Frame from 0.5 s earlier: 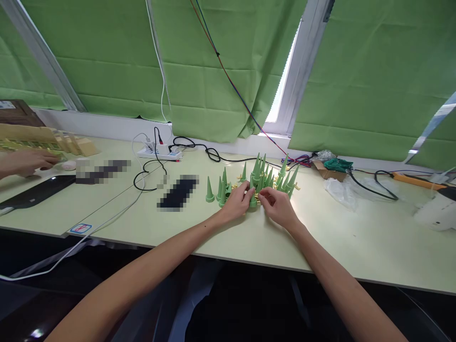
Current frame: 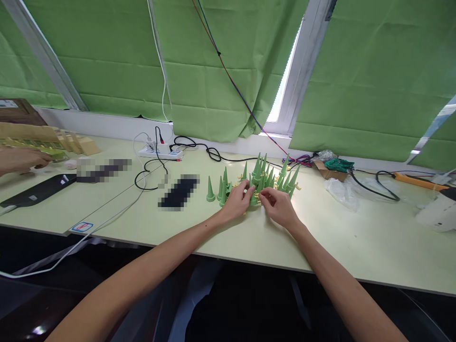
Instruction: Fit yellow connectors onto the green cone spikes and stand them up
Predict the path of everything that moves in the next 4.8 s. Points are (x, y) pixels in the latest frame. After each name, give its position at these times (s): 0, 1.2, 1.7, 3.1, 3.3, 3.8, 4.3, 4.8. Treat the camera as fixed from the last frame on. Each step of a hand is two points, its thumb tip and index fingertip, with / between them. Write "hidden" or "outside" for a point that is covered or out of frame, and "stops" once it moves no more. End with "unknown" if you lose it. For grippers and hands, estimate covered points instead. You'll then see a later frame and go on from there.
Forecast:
left hand: (255, 186)/(248, 194) (259, 191)/(251, 196) (260, 192)/(252, 197) (257, 187)/(250, 194) (257, 188)/(250, 194) (259, 189)/(256, 192) (254, 181)/(250, 198) (263, 188)/(255, 202)
right hand: (260, 196)/(260, 200) (261, 194)/(267, 206) (261, 192)/(265, 206) (259, 197)/(260, 202) (260, 196)/(261, 203) (261, 194)/(267, 205) (264, 189)/(266, 196) (268, 187)/(268, 197)

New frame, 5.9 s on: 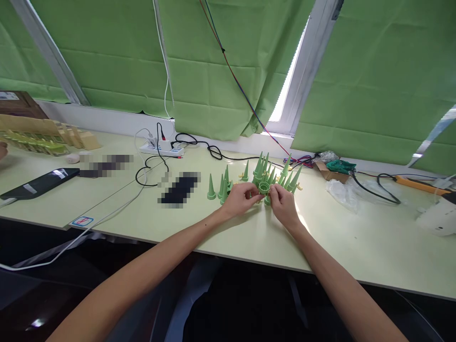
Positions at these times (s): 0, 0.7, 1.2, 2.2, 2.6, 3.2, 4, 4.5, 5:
left hand: (266, 196)/(257, 199) (262, 183)/(259, 203) (266, 192)/(258, 201) (264, 197)/(260, 189) (258, 183)/(255, 207) (266, 193)/(255, 202) (267, 199)/(261, 191) (260, 182)/(260, 200) (261, 185)/(260, 205)

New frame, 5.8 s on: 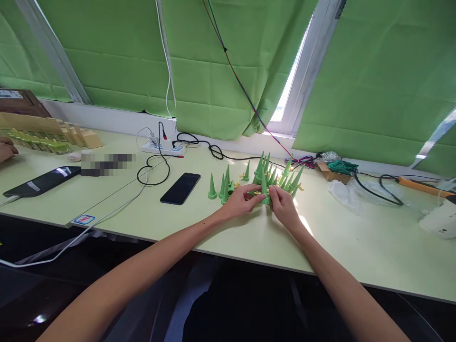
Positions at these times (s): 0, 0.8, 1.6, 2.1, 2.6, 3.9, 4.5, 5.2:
left hand: (268, 196)/(266, 193) (265, 194)/(262, 190) (264, 188)/(262, 206) (268, 197)/(257, 203) (268, 202)/(265, 197) (263, 187)/(254, 203) (268, 199)/(261, 200) (264, 197)/(267, 191)

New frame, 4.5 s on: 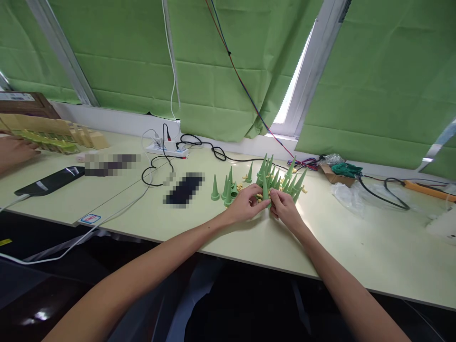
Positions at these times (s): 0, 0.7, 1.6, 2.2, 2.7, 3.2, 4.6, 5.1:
green cone spike: (266, 192) (268, 194) (271, 200) (270, 197) (274, 193) (269, 197) (270, 193) (270, 197)
left hand: (271, 201)/(265, 202) (267, 199)/(270, 192) (274, 201)/(266, 205) (267, 203)/(271, 199) (268, 194)/(264, 193) (269, 192)/(258, 207) (270, 200)/(270, 192) (270, 192)/(262, 206)
right hand: (270, 190)/(275, 205) (272, 187)/(277, 205) (275, 186)/(279, 203) (270, 187)/(277, 207) (280, 183)/(280, 200) (273, 187)/(275, 202) stops

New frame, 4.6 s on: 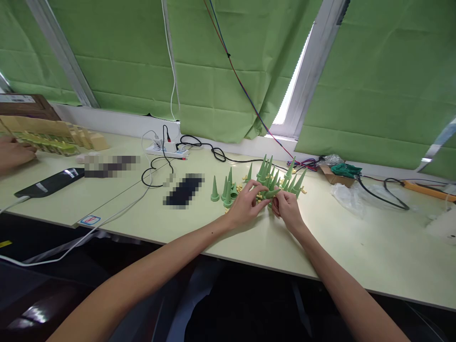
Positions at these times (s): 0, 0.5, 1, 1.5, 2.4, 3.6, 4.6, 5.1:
green cone spike: (270, 194) (269, 198) (269, 201) (269, 198) (268, 199) (269, 196) (262, 201) (261, 202)
left hand: (270, 201)/(270, 193) (270, 193)/(262, 206) (275, 203)/(263, 201) (269, 203)/(268, 200) (267, 190)/(261, 204) (267, 199)/(269, 200) (267, 192)/(259, 201) (267, 192)/(258, 202)
right hand: (274, 186)/(280, 207) (273, 187)/(277, 206) (273, 187)/(280, 208) (270, 189)/(279, 210) (272, 189)/(275, 205) (270, 188)/(277, 211) (265, 194)/(271, 210) (265, 196)/(273, 210)

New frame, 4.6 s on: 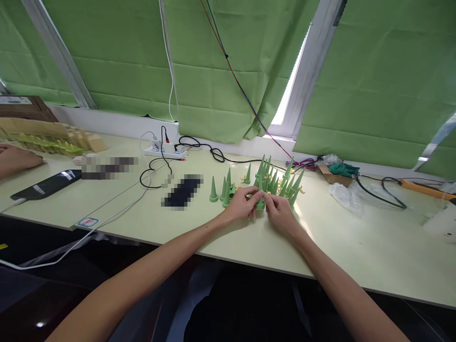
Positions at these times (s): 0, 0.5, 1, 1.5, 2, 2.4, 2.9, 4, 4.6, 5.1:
green cone spike: (261, 201) (260, 202) (258, 203) (257, 202) (258, 203) (257, 203) (258, 201) (253, 198) (252, 199) hidden
left hand: (265, 192)/(258, 202) (265, 192)/(257, 203) (263, 191)/(259, 205) (262, 191)/(259, 207) (262, 193)/(259, 207) (262, 193)/(258, 207) (262, 192)/(257, 205) (256, 189)/(253, 196) (260, 194)/(256, 193) (257, 188)/(254, 188)
right hand: (264, 195)/(270, 210) (264, 196)/(271, 210) (262, 200)/(269, 211) (257, 204)/(261, 212) (257, 205)/(260, 212) (257, 205)/(260, 212) (257, 207)/(265, 214) (255, 214)/(254, 219) (252, 218)/(257, 222) (249, 218)/(250, 221)

